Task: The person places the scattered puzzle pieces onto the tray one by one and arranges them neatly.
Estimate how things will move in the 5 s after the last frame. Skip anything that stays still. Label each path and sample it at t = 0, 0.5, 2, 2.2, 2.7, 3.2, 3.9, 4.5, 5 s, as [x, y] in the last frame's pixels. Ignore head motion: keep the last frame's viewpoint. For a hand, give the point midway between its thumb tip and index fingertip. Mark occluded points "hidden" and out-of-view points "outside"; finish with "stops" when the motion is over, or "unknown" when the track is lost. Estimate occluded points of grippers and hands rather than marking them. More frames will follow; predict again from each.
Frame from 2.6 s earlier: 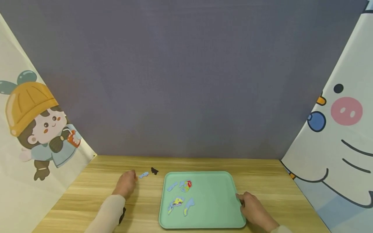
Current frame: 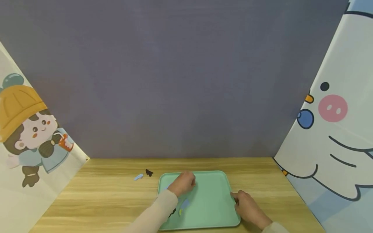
small light blue puzzle piece: [139, 177] [139, 177] [139, 177] [139, 177] [139, 177] [141, 176] [142, 176] [145, 174] [163, 177]
left hand: [194, 188] [198, 187] [185, 180] [180, 177] [160, 176] [142, 176] [140, 181] [144, 179] [163, 181]

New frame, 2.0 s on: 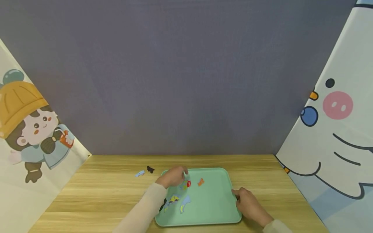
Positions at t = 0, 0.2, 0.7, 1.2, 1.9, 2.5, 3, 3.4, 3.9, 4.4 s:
small light blue puzzle piece: [140, 173] [140, 173] [140, 173] [142, 173] [144, 173] [146, 171] [164, 174] [181, 184] [200, 198] [202, 202]
left hand: [186, 177] [181, 174] [161, 173] [143, 173] [141, 178] [145, 176] [164, 178] [182, 188] [197, 201] [200, 205]

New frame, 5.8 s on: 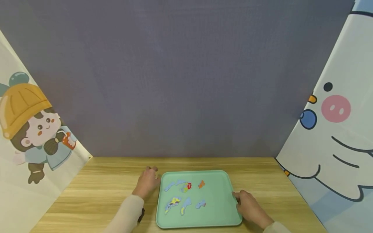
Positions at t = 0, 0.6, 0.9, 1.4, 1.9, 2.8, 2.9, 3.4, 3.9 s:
black puzzle piece with pale back: hidden hidden hidden hidden [147, 174] [153, 174] [157, 172] [181, 172] [206, 181]
left hand: [160, 175] [156, 175] [153, 177] [151, 179] [149, 176] [153, 180] [156, 178] [181, 179] [206, 188]

